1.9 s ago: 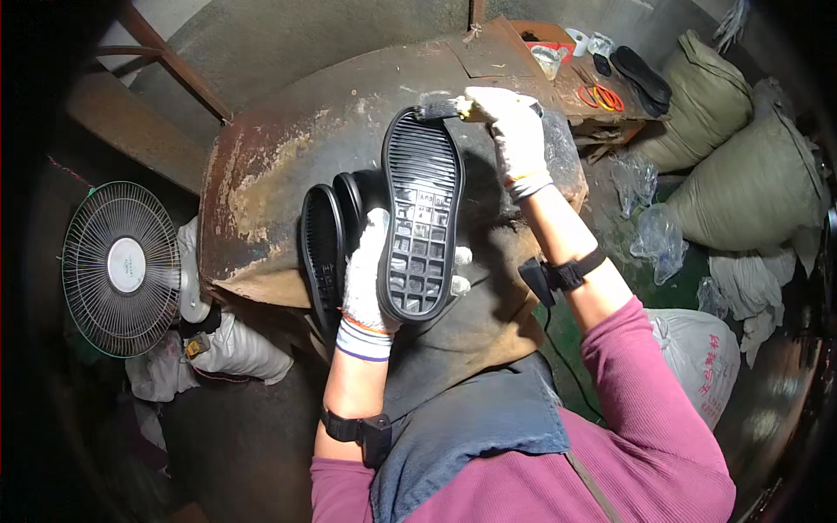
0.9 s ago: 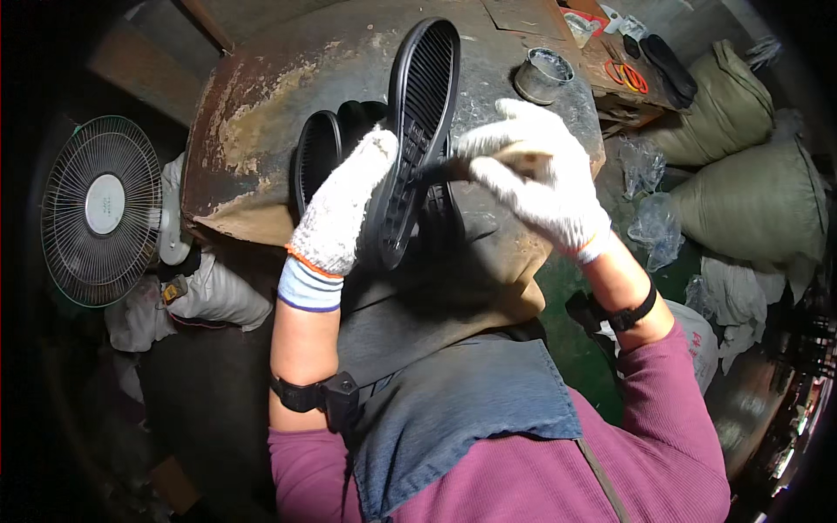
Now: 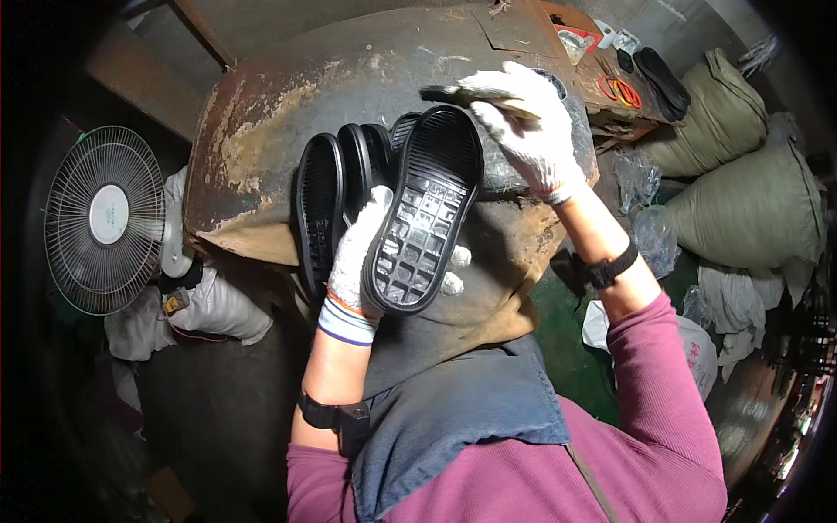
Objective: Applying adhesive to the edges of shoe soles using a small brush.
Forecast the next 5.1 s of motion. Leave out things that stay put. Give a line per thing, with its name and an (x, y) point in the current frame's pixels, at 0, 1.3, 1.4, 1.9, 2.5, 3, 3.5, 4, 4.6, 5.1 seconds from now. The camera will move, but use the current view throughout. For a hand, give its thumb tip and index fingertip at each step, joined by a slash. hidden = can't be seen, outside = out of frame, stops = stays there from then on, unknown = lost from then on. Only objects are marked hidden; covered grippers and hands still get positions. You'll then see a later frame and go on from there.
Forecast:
small glue brush: (476, 98) (431, 271) (445, 249) (422, 175) (413, 236) (434, 117) (445, 95) (395, 221) (373, 261) (374, 172)
black rubber shoe sole: (425, 209) (354, 152) (340, 151) (370, 173) (368, 164) (384, 194) (392, 204) (365, 186) (311, 172) (333, 199)
left hand: (373, 191)/(445, 197) (287, 178)/(387, 145) (261, 194)/(372, 144) (369, 201)/(365, 173) (348, 194)/(354, 174) (377, 230)/(373, 205) (337, 199)/(417, 192) (307, 215)/(363, 173) (249, 226)/(310, 173) (323, 217)/(328, 198)
right hand: (473, 109)/(468, 96) (461, 283)/(439, 268) (463, 276)/(444, 261) (401, 192)/(401, 177) (402, 258)/(397, 239) (419, 119)/(420, 111) (432, 95)/(431, 82) (391, 233)/(380, 213) (379, 263)/(370, 248) (362, 183)/(352, 167)

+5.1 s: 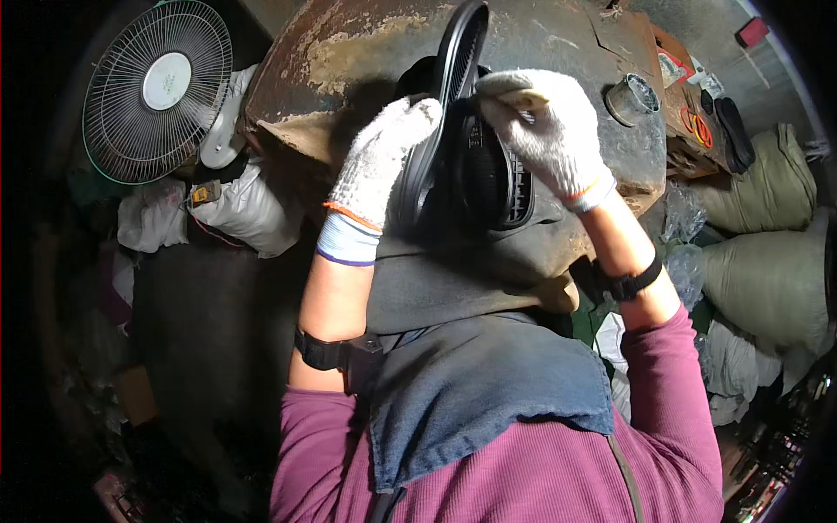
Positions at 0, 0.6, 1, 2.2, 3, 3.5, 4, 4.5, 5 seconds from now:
small glue brush: (504, 101) (464, 203) (508, 67) hidden (626, 96) (626, 53) (533, 87) (546, 186) (611, 119)
black rubber shoe sole: (442, 115) (424, 98) (449, 106) hidden hidden hidden hidden hidden hidden
black rubber shoe sole: (399, 129) (399, 129) (399, 129) (399, 129) (388, 96) (491, 88) (502, 133) (494, 116) (513, 157)
left hand: (428, 128)/(436, 114) (412, 134)/(417, 120) (435, 161)/(435, 149) (392, 166)/(386, 167) (355, 106)/(412, 87) (434, 78)/(507, 83) (455, 115)/(525, 127) (462, 120)/(479, 111) (492, 163)/(504, 158)
right hand: (488, 105)/(483, 88) (448, 221)/(440, 200) (500, 76)/(510, 64) (583, 71)/(572, 47) (638, 98)/(635, 92) (633, 68)/(630, 56) (554, 87)/(545, 75) (540, 193)/(533, 181) (612, 115)/(612, 107)

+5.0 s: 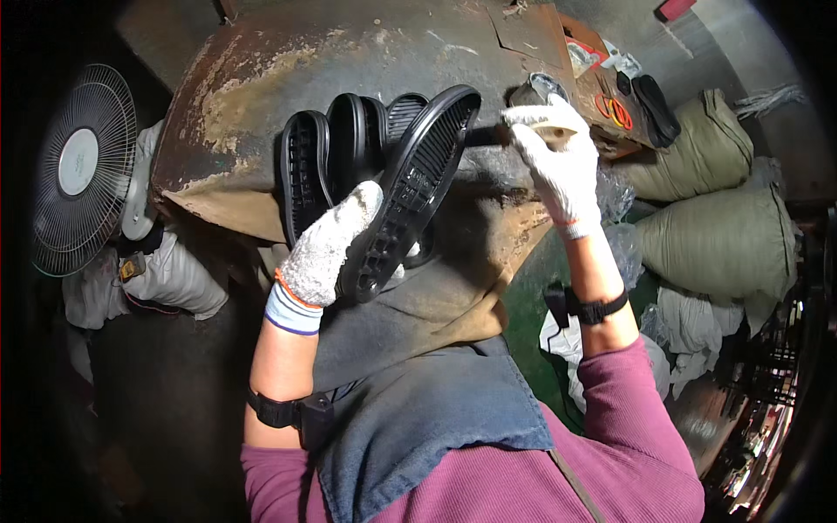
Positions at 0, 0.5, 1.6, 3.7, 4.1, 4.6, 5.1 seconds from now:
small glue brush: (513, 133) (494, 117) (404, 175) (415, 126) (360, 261) (383, 270) (430, 141)
black rubber shoe sole: (409, 194) (400, 201) (384, 190) (378, 207) (352, 176) (292, 160) (354, 181)
left hand: (383, 212)/(399, 198) (348, 196)/(405, 206) (333, 185)/(400, 168) (326, 201)/(400, 195) (300, 197)/(353, 171) (196, 210)/(321, 154) (355, 232)/(346, 204)
right hand: (514, 129)/(513, 120) (474, 117)/(467, 103) (410, 194)/(395, 174) (422, 145)/(411, 128) (378, 272)/(353, 257) (386, 285)/(366, 264) (421, 164)/(413, 146)

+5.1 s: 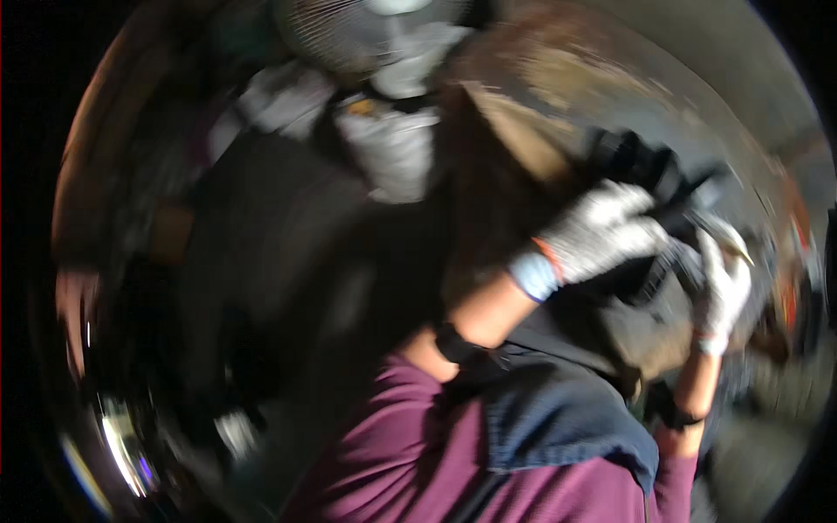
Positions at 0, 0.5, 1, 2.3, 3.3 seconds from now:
small glue brush: (717, 231) (701, 185) (710, 201) (784, 278) (707, 285)
black rubber shoe sole: (670, 216) (280, 265) hidden hidden hidden
black rubber shoe sole: (604, 157) (604, 157) (604, 157) (713, 151) (712, 208)
left hand: (647, 247)/(652, 224) (267, 307)/(291, 262) (528, 185)/(533, 170) (658, 121)/(715, 161) (675, 169)/(708, 198)
right hand: (704, 241)/(703, 225) (700, 182)/(694, 168) (727, 238)/(732, 222) (789, 283)/(790, 275) (705, 289)/(711, 273)

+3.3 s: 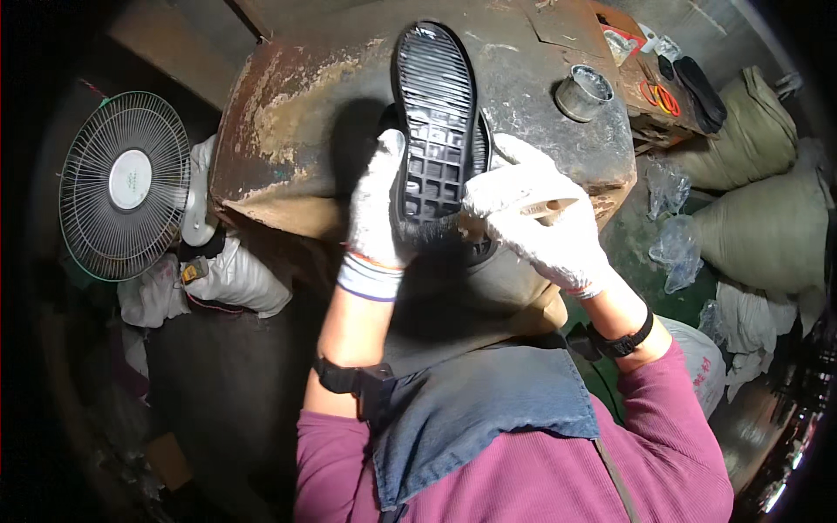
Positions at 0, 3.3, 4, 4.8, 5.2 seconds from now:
small glue brush: (487, 221) (436, 93) (433, 80) (594, 85) (629, 73)
black rubber shoe sole: (433, 141) (377, 227) hidden hidden hidden
black rubber shoe sole: hidden hidden hidden (363, 171) (390, 133)
left hand: (381, 138)/(435, 127) (402, 267)/(396, 225) (244, 317)/(236, 314) (353, 207)/(344, 192) (324, 166)/(417, 126)
right hand: (488, 226)/(480, 205) (428, 100)/(429, 84) (533, 144)/(517, 116) (591, 85)/(594, 83) (628, 81)/(624, 73)

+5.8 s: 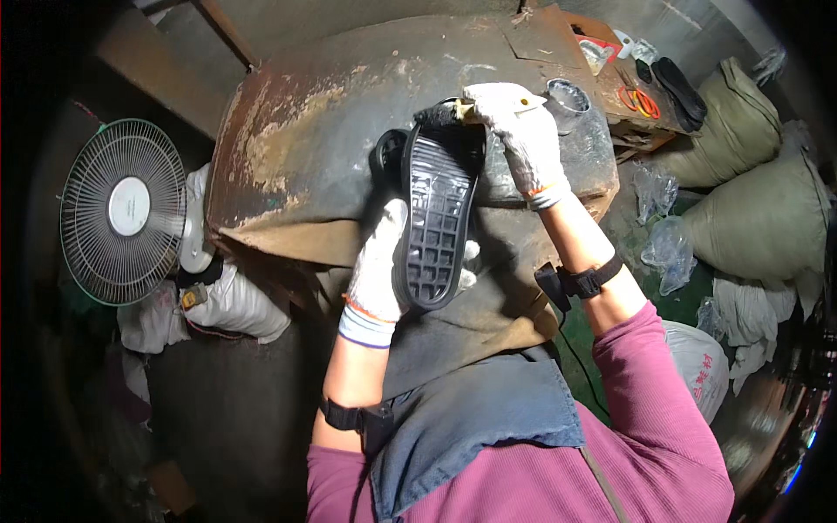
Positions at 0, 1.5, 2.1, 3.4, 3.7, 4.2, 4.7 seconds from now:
small glue brush: (466, 110) (489, 134) (426, 177) (411, 255) (456, 116) (452, 116) (413, 142)
black rubber shoe sole: (437, 212) (430, 224) (404, 226) (385, 196) (406, 203) (402, 218) (378, 227)
left hand: (382, 204)/(445, 203) (391, 234)/(438, 227) (358, 227)/(416, 213) (374, 225)/(376, 207) (402, 236)/(402, 215) (361, 237)/(403, 229) (324, 239)/(391, 217)
right hand: (483, 110)/(471, 98) (477, 132)/(470, 125) (435, 179)/(425, 163) (396, 272)/(398, 254) (439, 137)/(450, 122) (434, 117)/(437, 110) (399, 142)/(397, 132)

